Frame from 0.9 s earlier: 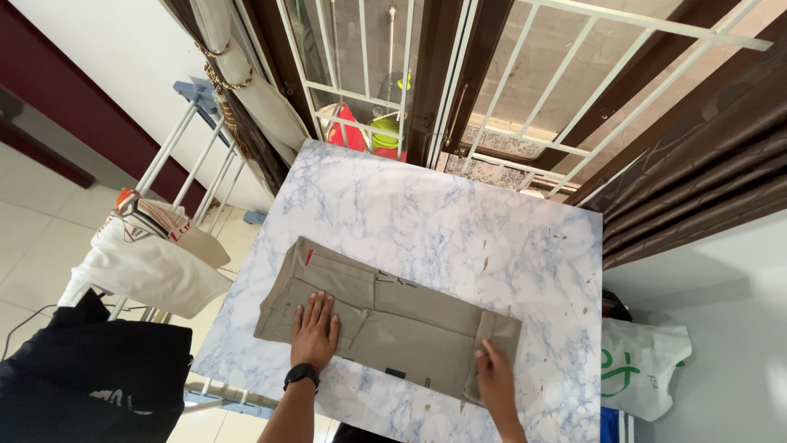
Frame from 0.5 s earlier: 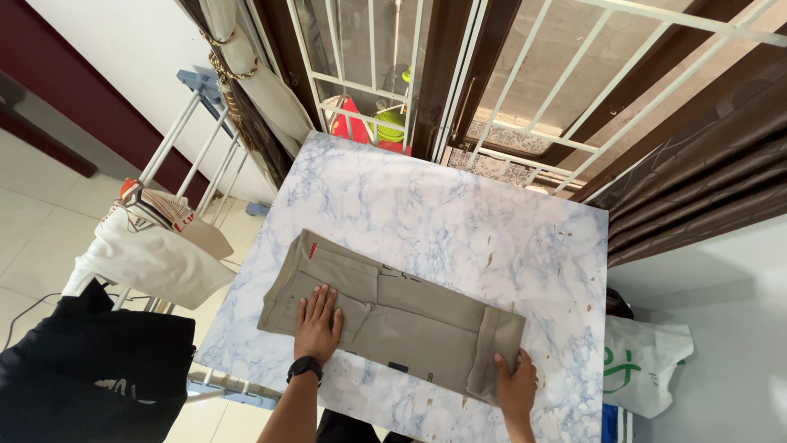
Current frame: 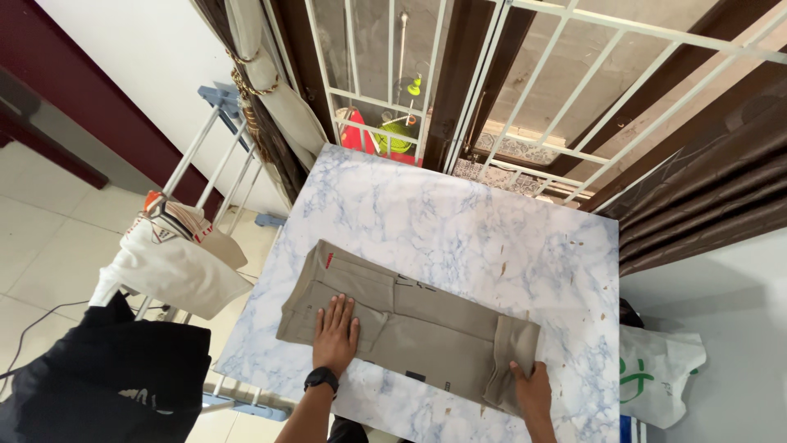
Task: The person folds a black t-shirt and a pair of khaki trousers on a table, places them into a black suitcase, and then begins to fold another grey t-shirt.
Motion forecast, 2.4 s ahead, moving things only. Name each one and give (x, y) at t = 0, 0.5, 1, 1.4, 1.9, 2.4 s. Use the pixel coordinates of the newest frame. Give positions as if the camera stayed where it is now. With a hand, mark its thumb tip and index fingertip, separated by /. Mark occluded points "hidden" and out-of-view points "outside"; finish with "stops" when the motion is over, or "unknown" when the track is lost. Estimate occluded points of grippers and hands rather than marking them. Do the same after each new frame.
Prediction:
khaki trousers: (408, 329) (390, 321) (389, 325) (394, 328) (405, 329) (419, 351)
left hand: (355, 321)/(350, 299) (424, 358)/(433, 334) (471, 427)/(487, 404) (448, 406)/(459, 380) (341, 323)/(336, 295) (426, 366)/(426, 334)
right hand: (511, 358)/(528, 362) (492, 369)/(517, 362) (485, 340)/(495, 317) (508, 339)/(534, 325) (512, 375)/(530, 380) (496, 364)/(504, 350)

